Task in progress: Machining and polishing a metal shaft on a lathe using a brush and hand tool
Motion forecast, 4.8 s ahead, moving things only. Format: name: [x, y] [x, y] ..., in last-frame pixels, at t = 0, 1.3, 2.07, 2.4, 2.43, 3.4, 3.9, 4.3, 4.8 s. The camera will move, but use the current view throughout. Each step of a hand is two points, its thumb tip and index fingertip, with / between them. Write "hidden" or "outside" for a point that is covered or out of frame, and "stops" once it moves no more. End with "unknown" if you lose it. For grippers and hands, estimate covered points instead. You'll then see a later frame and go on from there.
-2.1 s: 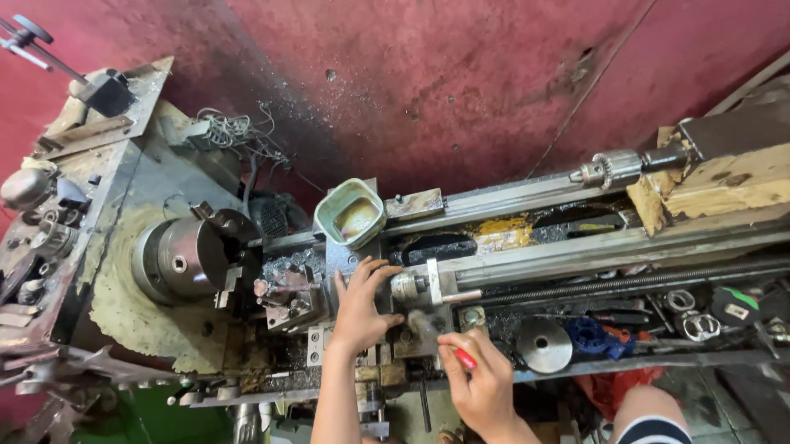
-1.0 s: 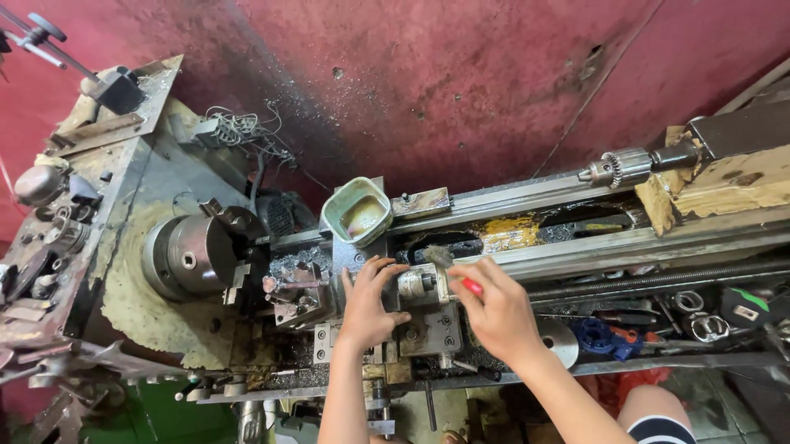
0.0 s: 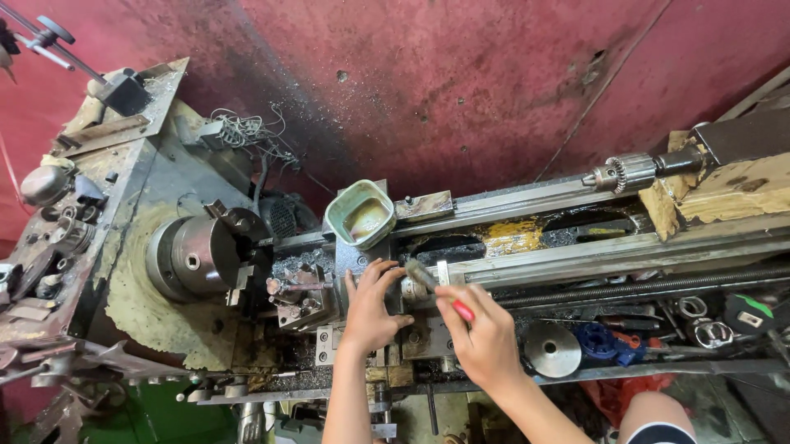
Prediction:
small red-handled brush: [439, 292] [444, 326] [449, 340] [442, 316] [441, 315] [443, 318] [452, 353] [447, 333] [453, 349]
right hand: [442, 305]/[439, 295] [445, 335]/[441, 321] [449, 353]/[447, 338] [441, 333]/[437, 318] [440, 332]/[436, 318] [440, 333]/[436, 315] [450, 367]/[449, 356] [445, 345]/[442, 329] [454, 365]/[450, 351]

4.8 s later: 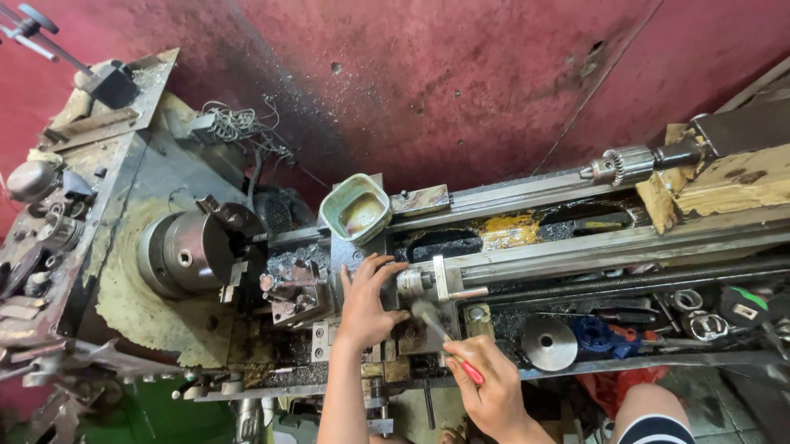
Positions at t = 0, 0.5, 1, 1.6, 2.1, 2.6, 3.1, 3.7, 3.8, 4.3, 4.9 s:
small red-handled brush: [449, 344] [445, 331] [449, 339] [443, 309] [453, 335] [455, 306] [451, 286] [455, 330] [453, 328] [449, 283] [452, 330]
right hand: [450, 360]/[447, 346] [445, 344]/[440, 330] [450, 350]/[446, 340] [443, 324]/[439, 311] [457, 354]/[451, 341] [460, 308]/[453, 305] [455, 294]/[451, 287] [454, 336]/[454, 328] [450, 330]/[451, 323] [448, 291]/[448, 285] [451, 331]/[452, 330]

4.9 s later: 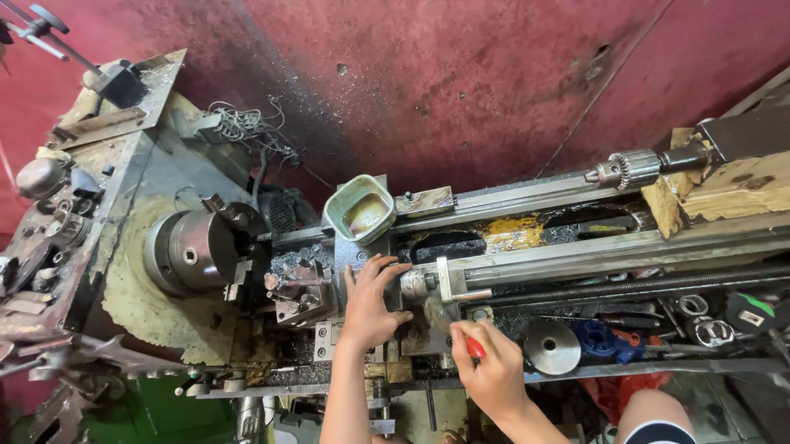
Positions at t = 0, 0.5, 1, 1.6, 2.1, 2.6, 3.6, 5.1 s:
small red-handled brush: [456, 331] [453, 280] [460, 348] [459, 342] [458, 300] [458, 337] [453, 321] [456, 287]
right hand: [455, 332]/[455, 331] [453, 291]/[452, 283] [457, 352]/[457, 347] [456, 353]/[455, 341] [457, 315]/[456, 301] [457, 345]/[456, 339] [452, 323]/[451, 320] [460, 293]/[456, 289]

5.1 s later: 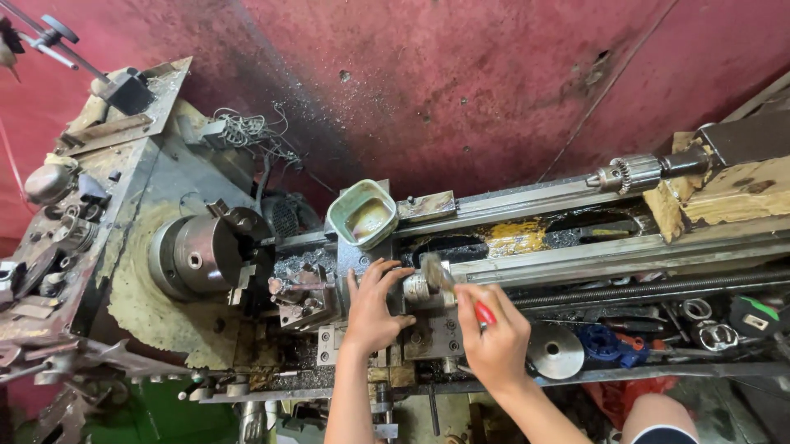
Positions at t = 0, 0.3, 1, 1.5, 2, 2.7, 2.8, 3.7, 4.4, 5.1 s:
small red-handled brush: [459, 292] [444, 289] [440, 292] [445, 286] [462, 297] [441, 286] [443, 271] [450, 288] [442, 283] [460, 274]
left hand: [414, 321]/[413, 273] [416, 319]/[410, 271] [418, 319]/[396, 253] stops
right hand: [463, 298]/[459, 294] [445, 298]/[444, 289] [442, 298]/[439, 290] [449, 293]/[444, 286] [468, 295]/[456, 295] [438, 282]/[437, 285] [441, 273]/[438, 270] [453, 283]/[451, 286] [446, 282]/[444, 284] [463, 272]/[456, 272]

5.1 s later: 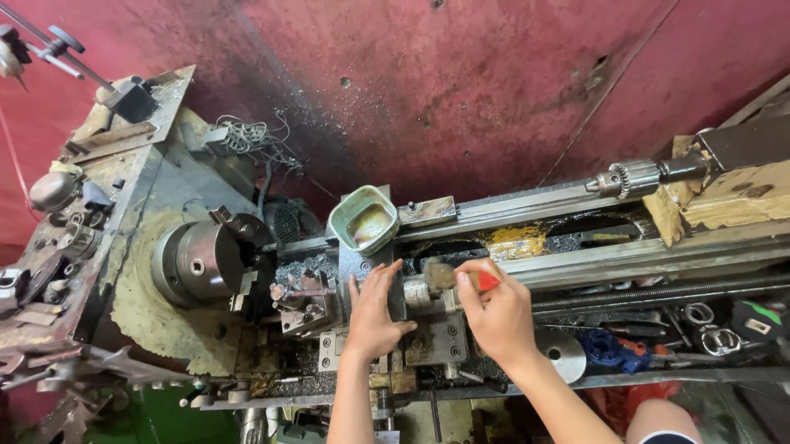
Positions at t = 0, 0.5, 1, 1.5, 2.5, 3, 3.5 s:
small red-handled brush: [460, 279] [464, 277] [457, 303] [451, 326] stops
right hand: [464, 276]/[457, 276] [467, 278]/[462, 276] [458, 301]/[457, 309] [451, 327]/[452, 325] [453, 333]/[453, 332] [447, 336]/[446, 328] [448, 334]/[445, 323]

